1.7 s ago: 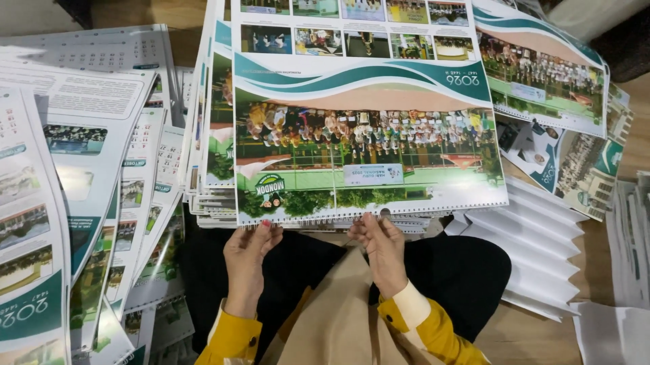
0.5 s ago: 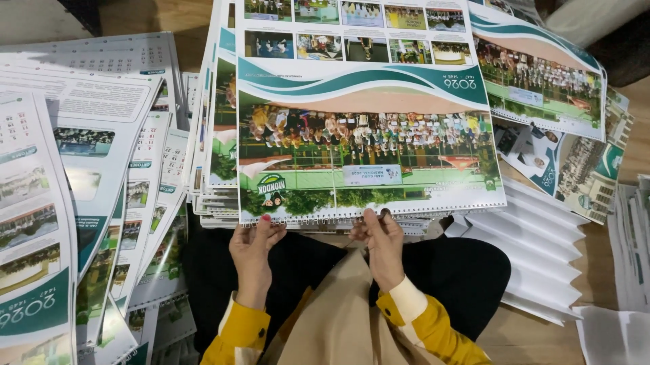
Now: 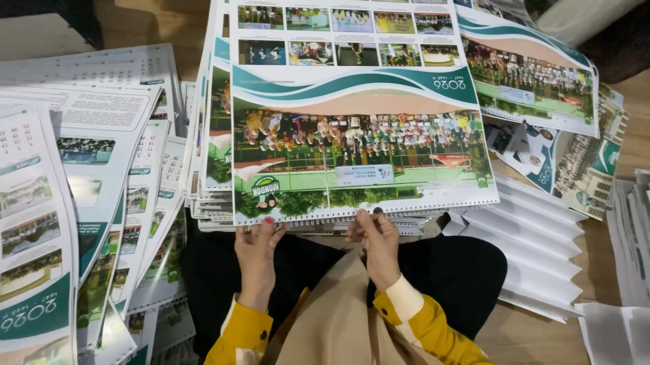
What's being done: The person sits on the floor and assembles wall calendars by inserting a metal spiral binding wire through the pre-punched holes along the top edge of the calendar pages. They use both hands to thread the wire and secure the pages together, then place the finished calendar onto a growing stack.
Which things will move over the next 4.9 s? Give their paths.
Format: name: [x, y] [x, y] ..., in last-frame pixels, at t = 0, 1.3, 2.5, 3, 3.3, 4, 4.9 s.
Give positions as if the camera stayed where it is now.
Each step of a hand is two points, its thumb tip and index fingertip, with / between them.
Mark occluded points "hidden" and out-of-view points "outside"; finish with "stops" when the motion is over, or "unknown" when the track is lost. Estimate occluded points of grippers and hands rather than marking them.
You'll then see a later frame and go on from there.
wire-bound 2026 wall calendar: [355, 101] hidden hidden hidden hidden hidden [85, 256]
set of punched 2026 calendar pages: [218, 112] [218, 112] [218, 112] [218, 112] [329, 79] [333, 82] [348, 85]
right hand: [360, 210]/[362, 223] [410, 237]/[406, 228] [480, 207]/[482, 194] [474, 196]/[473, 194] [470, 196]/[471, 194] [474, 183]/[476, 185] [471, 190]/[475, 188]

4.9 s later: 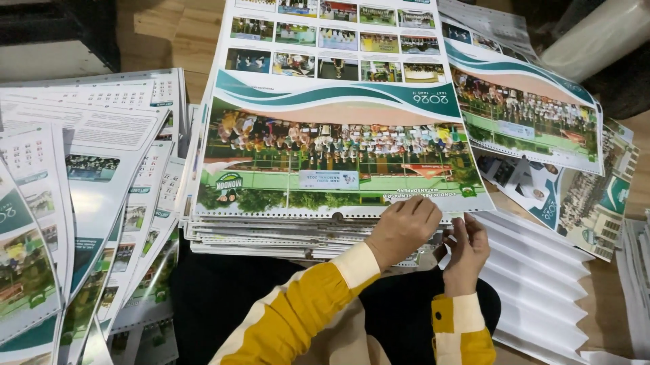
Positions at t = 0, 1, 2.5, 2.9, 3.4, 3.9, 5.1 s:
left hand: [433, 208]/[433, 211] [409, 225]/[426, 212] [418, 207]/[428, 202] [403, 217]/[422, 210] [415, 207]/[424, 197] [412, 177]/[428, 170] [431, 220]/[435, 198]

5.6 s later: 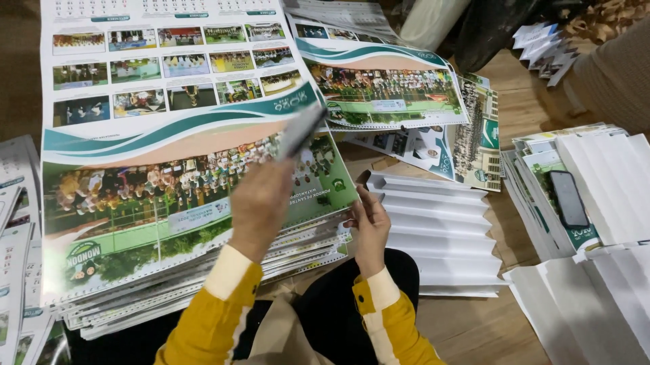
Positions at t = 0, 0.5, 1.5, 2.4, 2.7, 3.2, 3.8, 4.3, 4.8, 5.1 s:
set of punched 2026 calendar pages: [183, 124] [186, 126] [183, 123] [204, 198] [223, 205] [224, 205] [238, 198] [180, 46] [196, 61] [201, 68]
left hand: [287, 170]/[291, 168] [299, 181]/[303, 181] [314, 189]/[321, 172] [367, 320]/[365, 307] outside/[391, 308] [103, 316]/[75, 339] [114, 253]/[99, 228] outside [29, 152]/outside [52, 188]/[5, 163]
right hand: [356, 200]/[359, 187] [356, 200]/[356, 189] [353, 197]/[353, 189] [394, 226]/[352, 237] [378, 253]/[371, 229] [362, 248]/[375, 219] [359, 194]/[361, 195] [387, 83]/[391, 78] [358, 128]/[378, 116] [340, 160]/[357, 140]

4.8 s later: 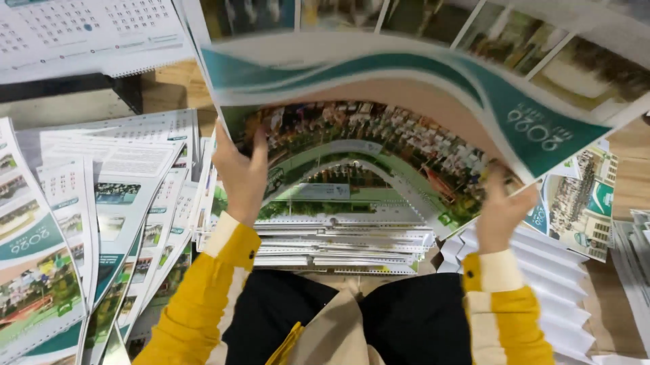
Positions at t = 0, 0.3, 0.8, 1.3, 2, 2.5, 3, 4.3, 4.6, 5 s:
set of punched 2026 calendar pages: [386, 91] [378, 95] [348, 141] [343, 156] [351, 154] [342, 152] [341, 152] [332, 150] [332, 150] [338, 136]
left hand: [263, 133]/[239, 111] [257, 160]/[240, 137] [243, 199]/[223, 175] [233, 232]/[213, 206] [231, 269]/[220, 247] [228, 270]/[219, 246] [214, 262]/[220, 257] [229, 267]/[215, 249] [224, 261]/[211, 243] [236, 176]/[217, 191]
right hand: [491, 161]/[512, 155] [461, 185]/[482, 171] [451, 204]/[467, 184] [443, 206]/[462, 183] [453, 240]/[470, 212] [453, 236]/[468, 210] [449, 235]/[465, 210] [455, 249]/[469, 216] [464, 243]/[471, 216] [462, 190]/[467, 192]

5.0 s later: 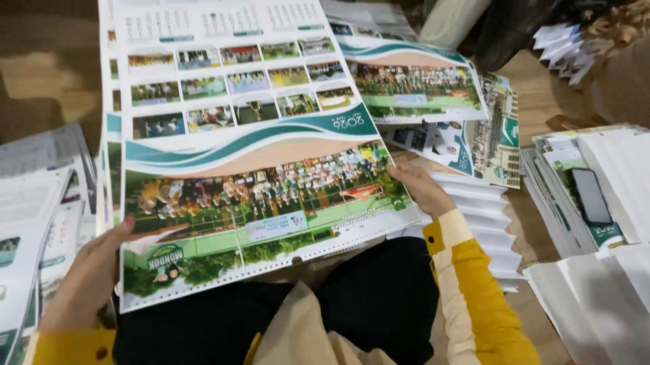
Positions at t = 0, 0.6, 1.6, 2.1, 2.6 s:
set of punched 2026 calendar pages: [249, 137] [254, 80] [268, 68] [234, 106] [245, 143]
left hand: [134, 211]/[121, 228] [134, 130]/[118, 116] [167, 150]/[115, 131] [99, 147]/[45, 120] [159, 204]/[133, 190]
right hand: [387, 167]/[396, 165] [382, 110]/[385, 92] [399, 134]/[402, 129] [399, 133]/[424, 102] [367, 169]/[372, 150]

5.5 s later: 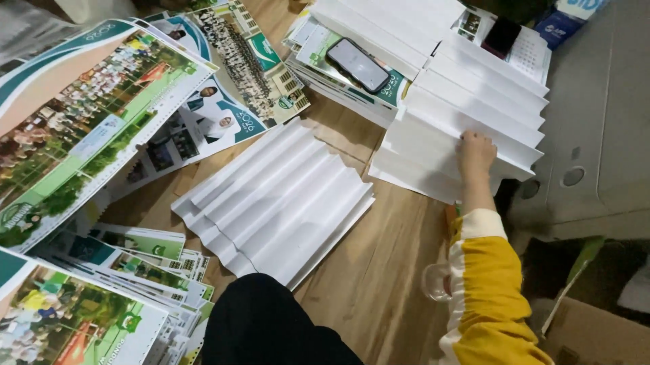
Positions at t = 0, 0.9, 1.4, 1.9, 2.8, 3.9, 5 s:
set of punched 2026 calendar pages: [71, 319] [71, 319] [71, 319] [71, 319] [71, 319] outside outside
white accordion-folded paper sheet: [467, 117] [324, 194] [300, 214] [293, 225] stops
right hand: [460, 150]/[465, 138] [287, 238]/[279, 234] [292, 243]/[295, 236] [288, 238]/[291, 226] outside [166, 332]/[174, 337] [163, 330]/[178, 335]

